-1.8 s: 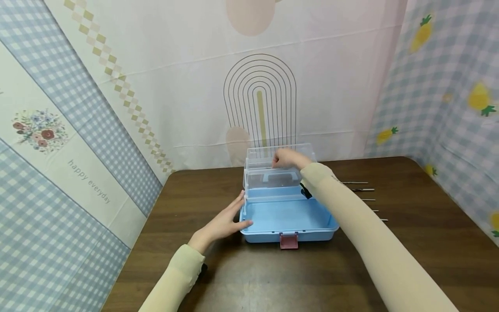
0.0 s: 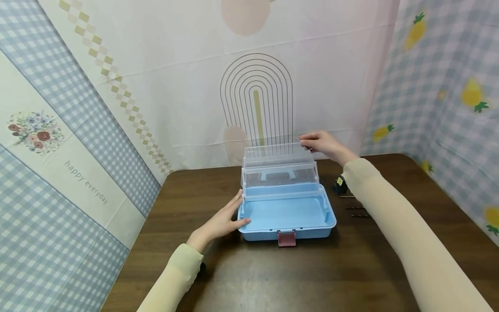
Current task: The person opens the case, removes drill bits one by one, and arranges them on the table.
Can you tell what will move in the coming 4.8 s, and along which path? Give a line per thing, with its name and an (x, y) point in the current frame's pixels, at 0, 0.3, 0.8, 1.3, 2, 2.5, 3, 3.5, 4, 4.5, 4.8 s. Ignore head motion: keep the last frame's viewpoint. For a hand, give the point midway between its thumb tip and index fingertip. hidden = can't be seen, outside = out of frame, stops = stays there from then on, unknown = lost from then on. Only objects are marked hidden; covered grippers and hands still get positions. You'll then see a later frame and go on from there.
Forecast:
small dark twist drill bit: (302, 144) (317, 145) (340, 147) (355, 152) (368, 173) (368, 201) (367, 216) (368, 223) (369, 224) stops
right hand: (302, 140) (316, 142) (339, 141) (356, 144) (379, 168) (378, 196) (375, 212) (373, 221) (373, 224) stops

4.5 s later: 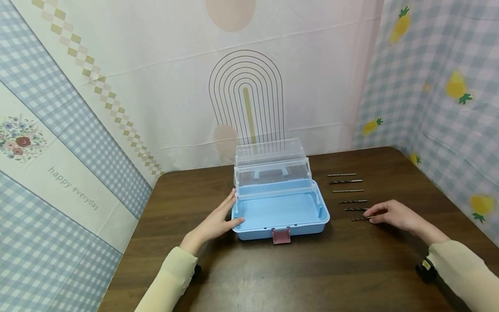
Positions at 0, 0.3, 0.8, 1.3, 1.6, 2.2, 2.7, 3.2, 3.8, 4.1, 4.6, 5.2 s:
right hand: (367, 219) (368, 219) (369, 219) (371, 218) (371, 218) (374, 212) (375, 189) (356, 170) (312, 166) (299, 191) (301, 204) (301, 204)

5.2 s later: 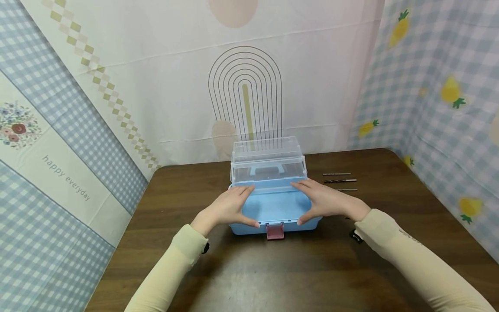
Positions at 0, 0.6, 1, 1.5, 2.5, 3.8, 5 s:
blue plastic case with clear lid: (273, 192) (272, 192) (271, 186) (270, 179) stops

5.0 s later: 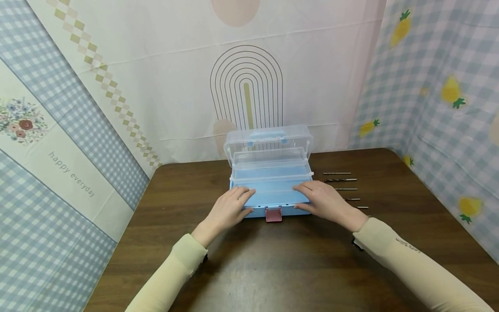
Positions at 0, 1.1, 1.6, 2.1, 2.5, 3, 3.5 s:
left hand: (257, 200) (228, 150) (229, 150) (230, 162) (230, 170) (230, 179) (233, 200)
right hand: (295, 198) (300, 192) (300, 193) (300, 195) (312, 191) (321, 174) (315, 191)

